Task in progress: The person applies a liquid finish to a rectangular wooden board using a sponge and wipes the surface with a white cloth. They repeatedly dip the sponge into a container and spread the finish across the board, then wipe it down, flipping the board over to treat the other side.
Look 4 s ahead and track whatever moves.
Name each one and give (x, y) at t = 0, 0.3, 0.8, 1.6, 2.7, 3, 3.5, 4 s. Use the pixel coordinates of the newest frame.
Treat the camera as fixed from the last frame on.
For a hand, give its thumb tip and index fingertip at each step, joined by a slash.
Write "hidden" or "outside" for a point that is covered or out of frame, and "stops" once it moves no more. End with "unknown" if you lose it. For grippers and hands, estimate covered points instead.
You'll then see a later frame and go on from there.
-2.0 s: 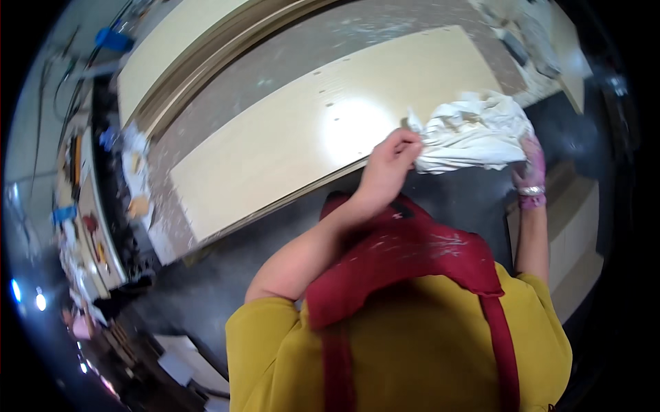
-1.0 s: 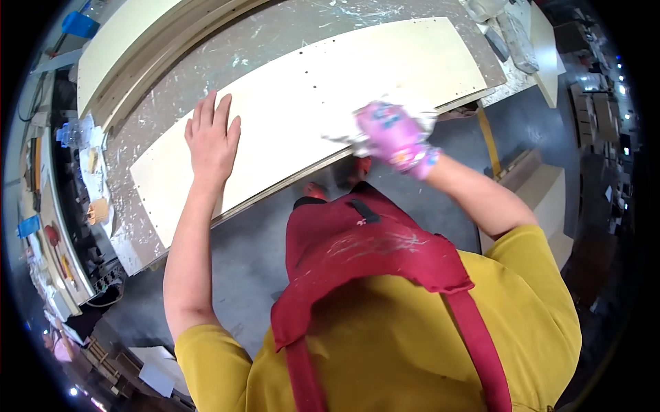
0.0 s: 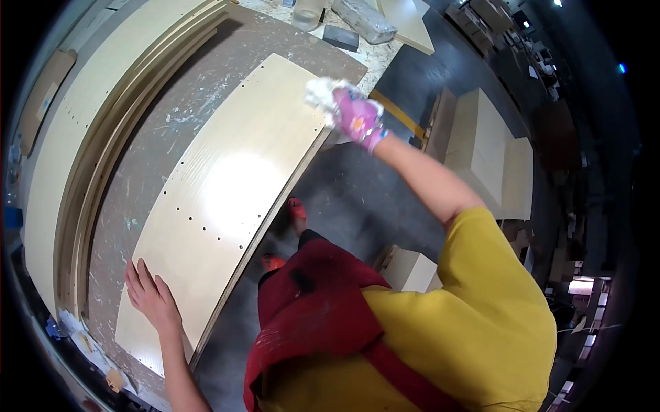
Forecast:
white cloth: (330, 98) (287, 160) (371, 134) (372, 89) outside outside (342, 44) (345, 58)
clear plastic bottle with white cap: (307, 12) (307, 12) (307, 12) (307, 12) hidden hidden (318, 2) (342, 5)
right hand: (332, 113)/(336, 102) (289, 183)/(285, 162) (381, 119)/(379, 111) (383, 79)/(370, 77) outside outside (360, 41)/(347, 39) (356, 48)/(340, 49)

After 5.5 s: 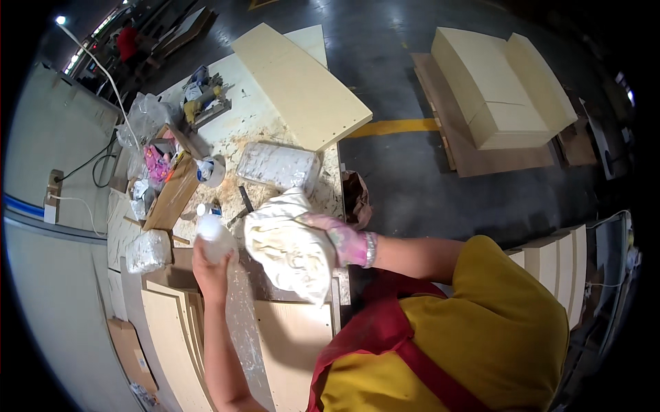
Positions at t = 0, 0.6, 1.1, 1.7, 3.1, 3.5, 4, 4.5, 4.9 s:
white cloth: (291, 245) (345, 235) (303, 324) (303, 292) (294, 256) (310, 324) (319, 302) (339, 351) (309, 325)
left hand: (227, 254)/(203, 236) (233, 304)/(211, 293) (292, 408)/(278, 402) (282, 357)/(258, 352) (275, 373)/(253, 369) outside outside outside outside
right hand: (302, 220)/(284, 234) (365, 201)/(344, 212) (323, 339)/(302, 333) (312, 297)/(299, 288) (281, 260)/(276, 246) (327, 340)/(305, 342) (328, 312)/(309, 305) (345, 359)/(327, 352) (299, 335)/(295, 327)

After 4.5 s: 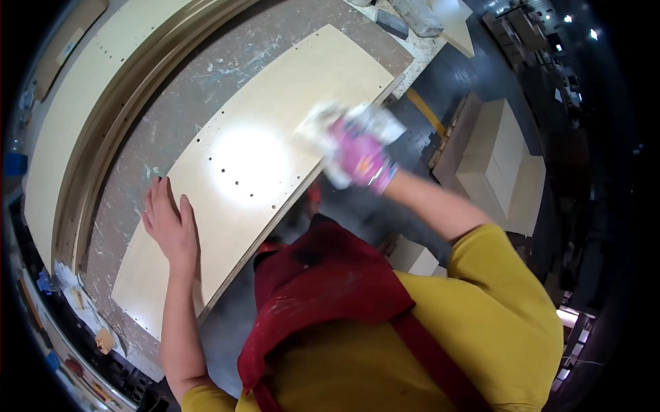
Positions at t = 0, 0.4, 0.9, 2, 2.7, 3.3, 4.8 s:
white cloth: (345, 134) (349, 85) (323, 129) (308, 178) (213, 272) (166, 339) (305, 52)
left hand: (182, 199)/(164, 179) (146, 244)/(130, 226) (149, 243)/(133, 225) (145, 247)/(131, 228) (140, 246)/(125, 231) (114, 291)/(103, 277) (204, 291)/(179, 266)
right hand: (336, 152)/(332, 126) (326, 86)/(328, 78) (285, 153)/(270, 137) (276, 202)/(265, 185) (225, 295)/(210, 293) (178, 350)/(166, 343) (289, 60)/(294, 58)

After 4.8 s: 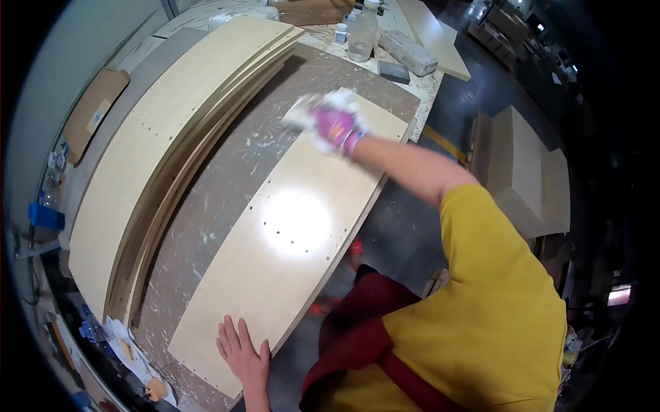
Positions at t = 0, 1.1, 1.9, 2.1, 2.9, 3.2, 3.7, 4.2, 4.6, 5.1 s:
white cloth: (322, 116) (425, 91) (325, 88) (342, 79) (332, 79) (353, 109) (363, 119) (338, 152) (267, 248) (201, 259)
rectangular light wooden board: (287, 235) (264, 186) (257, 209) (269, 202) (273, 225) (269, 223) (272, 224) (272, 229) (266, 228) (271, 232)
left hand: (266, 341)/(240, 321) (232, 233)/(218, 212) (212, 175)/(205, 195) (220, 189)/(215, 210) (223, 195)/(220, 210) (221, 195)/(218, 208) (230, 189)/(224, 203) (235, 182)/(232, 197) (241, 175)/(236, 193) (275, 246)/(250, 236)
right hand: (310, 126)/(313, 123) (429, 81)/(425, 74) (320, 95)/(319, 85) (336, 83)/(335, 73) (330, 79)/(327, 78) (343, 140)/(336, 124) (357, 145)/(349, 131) (348, 182)/(332, 172) (297, 312)/(277, 317) (213, 251)/(188, 250)

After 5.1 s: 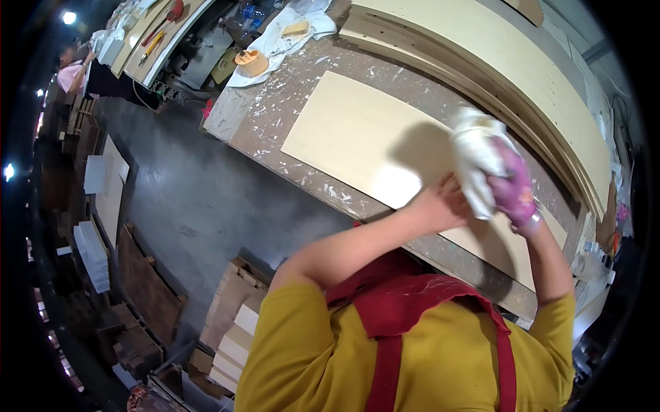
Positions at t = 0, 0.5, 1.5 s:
white cloth: (476, 157) (336, 81) (477, 280)
left hand: (469, 220)/(477, 196) (466, 231)/(471, 206) (460, 167)/(464, 143)
right hand: (486, 172)/(484, 143) (328, 104)/(329, 89) (475, 274)/(475, 271)

